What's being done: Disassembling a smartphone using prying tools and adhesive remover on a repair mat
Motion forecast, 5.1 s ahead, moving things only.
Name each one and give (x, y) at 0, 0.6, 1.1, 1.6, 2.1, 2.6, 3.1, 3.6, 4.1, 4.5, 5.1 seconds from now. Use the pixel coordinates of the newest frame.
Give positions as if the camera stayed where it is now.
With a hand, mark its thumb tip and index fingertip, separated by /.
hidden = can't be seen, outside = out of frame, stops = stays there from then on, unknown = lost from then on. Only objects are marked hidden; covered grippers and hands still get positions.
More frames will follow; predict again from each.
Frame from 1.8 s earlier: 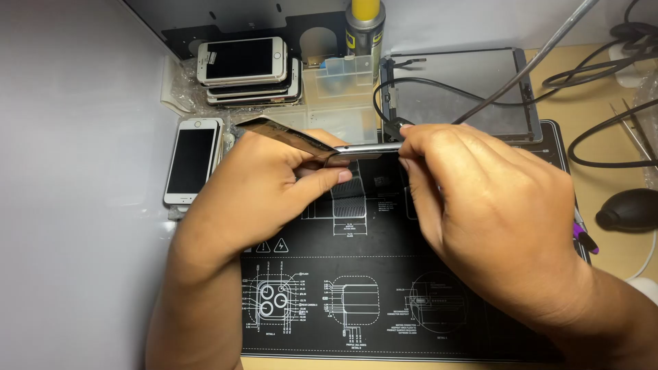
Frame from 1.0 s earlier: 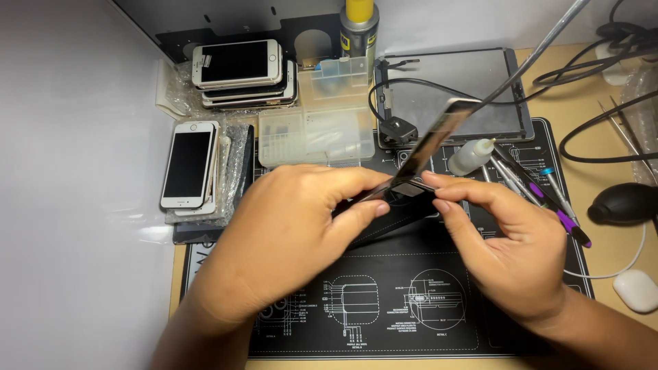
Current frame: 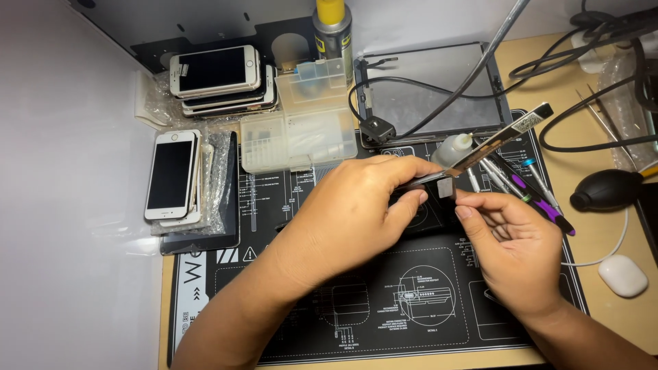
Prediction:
black smartphone: (401, 189) (358, 204) (360, 210) (363, 210) (368, 211) (370, 213) (371, 215) (371, 215) (371, 215) (370, 220) (367, 222)
flat metal pry tool with QR label: (498, 141) (488, 162) (498, 155) (497, 156) (503, 163) (508, 162) (503, 161) (498, 159) (502, 166) (501, 183) (505, 193)
left hand: (421, 196)/(439, 173) (406, 201)/(432, 167) (459, 180)/(442, 185) (455, 183)/(438, 182) (462, 189)/(454, 184) (479, 187)/(451, 187) (473, 190)/(450, 191) (471, 188)/(450, 186) (472, 191)/(446, 195) (470, 202)/(453, 176) (448, 222)/(417, 207)
right hand: (462, 213)/(461, 201) (443, 222)/(444, 207) (442, 214)/(440, 208) (444, 213)/(443, 207) (449, 214)/(450, 209) (449, 212)/(452, 219) (456, 210)/(453, 209) (456, 214)/(453, 207) (455, 214)/(458, 208) (483, 208)/(489, 179) (470, 207)/(478, 178)

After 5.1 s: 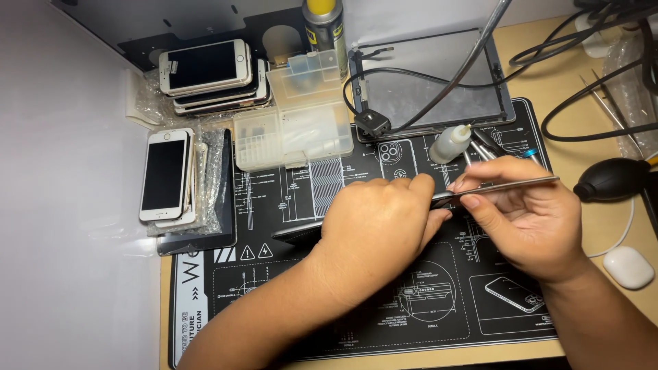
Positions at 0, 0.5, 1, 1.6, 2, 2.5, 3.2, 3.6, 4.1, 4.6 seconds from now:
black smartphone: (362, 219) (364, 215) (362, 210) (365, 207) stops
flat metal pry tool with QR label: (504, 186) (511, 187) (510, 189) (512, 193) (514, 195) (516, 196) (517, 198) (515, 189) (518, 195) (517, 201)
left hand: (445, 218)/(412, 203) (449, 224)/(416, 210) (422, 214)/(421, 234) (442, 226)/(444, 214) (435, 219)/(436, 239) (442, 222)/(442, 223) (441, 225)/(443, 222) (437, 218)/(440, 215) stops
right hand: (467, 201)/(475, 171) (473, 207)/(473, 194) (475, 208)/(477, 196) (478, 212)/(480, 199) (476, 212)/(475, 202) (493, 209)/(486, 186) (481, 219)/(483, 201) (492, 222)/(494, 175) (494, 208)/(492, 196) (493, 210)/(493, 198)

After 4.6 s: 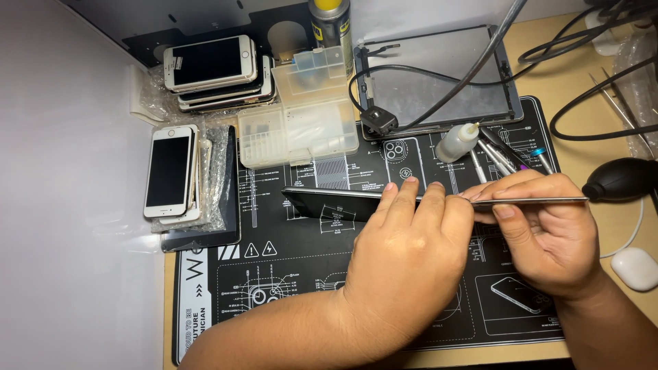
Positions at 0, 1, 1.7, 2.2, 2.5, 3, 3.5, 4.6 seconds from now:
flat metal pry tool with QR label: (529, 200) (475, 231) stops
small translucent squeeze bottle: (458, 142) (458, 142) (458, 143) (535, 205) (540, 212) (536, 219) (531, 221) (533, 210)
right hand: (501, 210)/(501, 197) (480, 247)/(476, 226) (450, 163)/(463, 125) (541, 233)/(499, 169) (549, 234)/(513, 213) (543, 239)/(510, 218) (539, 234)/(505, 220) (542, 234)/(518, 198)

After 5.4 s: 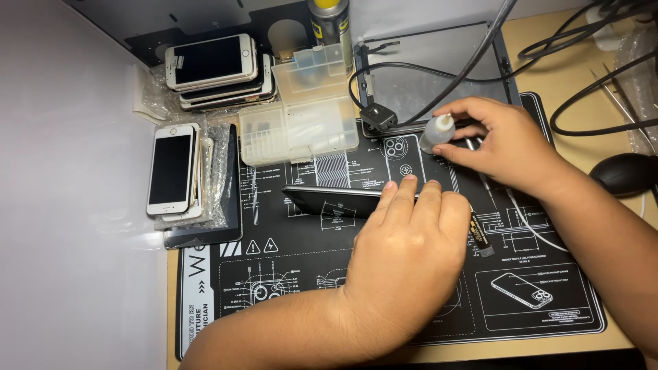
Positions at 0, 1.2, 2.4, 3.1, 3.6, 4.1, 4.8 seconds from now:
flat metal pry tool with QR label: (479, 233) (481, 234) (486, 232) (487, 233) (512, 206) (516, 157) (503, 152)
left hand: (443, 214)/(445, 218) (447, 211)/(447, 216) (447, 209)/(446, 214) (444, 208)/(447, 215) (443, 206)/(444, 215) (466, 208)/(445, 194) (456, 190)/(442, 193)
right hand: (438, 150)/(435, 116) (473, 208)/(476, 213) (477, 212)/(479, 210) (472, 213)/(482, 213) (502, 168)/(496, 180) (518, 162)/(503, 130) (508, 154)/(508, 157)

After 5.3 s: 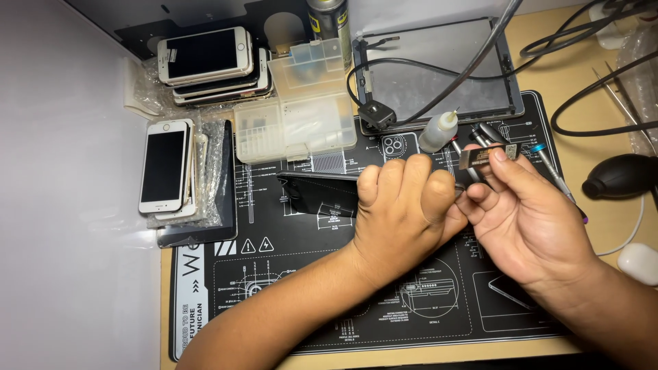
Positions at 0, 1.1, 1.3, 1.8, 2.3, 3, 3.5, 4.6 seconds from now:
black smartphone: (365, 185) (347, 160) (346, 161) (345, 160) (345, 160) (345, 166) stops
flat metal pry tool with QR label: (490, 155) (521, 137) (506, 141) (493, 144) (489, 145) (485, 139) (488, 146) (492, 157)
left hand: (454, 187)/(436, 189) (435, 163)/(412, 147) (434, 163)/(413, 147) (430, 165)/(414, 148) (429, 165)/(413, 148) (429, 171)/(414, 154) (438, 176)/(415, 157) (412, 171)/(419, 181)
right hand: (494, 156)/(487, 153) (514, 136)/(536, 125) (495, 143)/(519, 132) (483, 146)/(503, 132) (480, 147)/(498, 133) (462, 158)/(462, 141) (466, 159)/(474, 144) (469, 164)/(481, 152)

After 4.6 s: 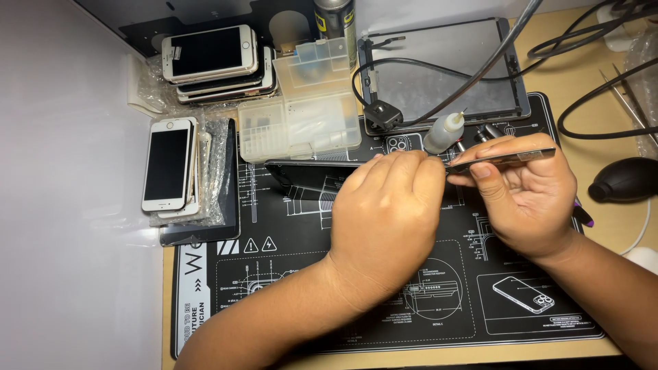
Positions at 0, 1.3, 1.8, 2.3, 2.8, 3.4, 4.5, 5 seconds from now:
left hand: (421, 174)/(428, 183) (428, 160)/(419, 186) (453, 160)/(432, 197) (437, 174)/(426, 172) (433, 162)/(427, 182) (434, 173)/(426, 163) (447, 174)/(432, 172) (437, 178)/(431, 171)
right hand: (477, 167)/(490, 155) (476, 167)/(490, 159) (476, 170)/(488, 161) (475, 168)/(488, 160) (475, 172)/(491, 161) (464, 173)/(468, 163) (464, 177)/(467, 165) (464, 180)/(470, 169)

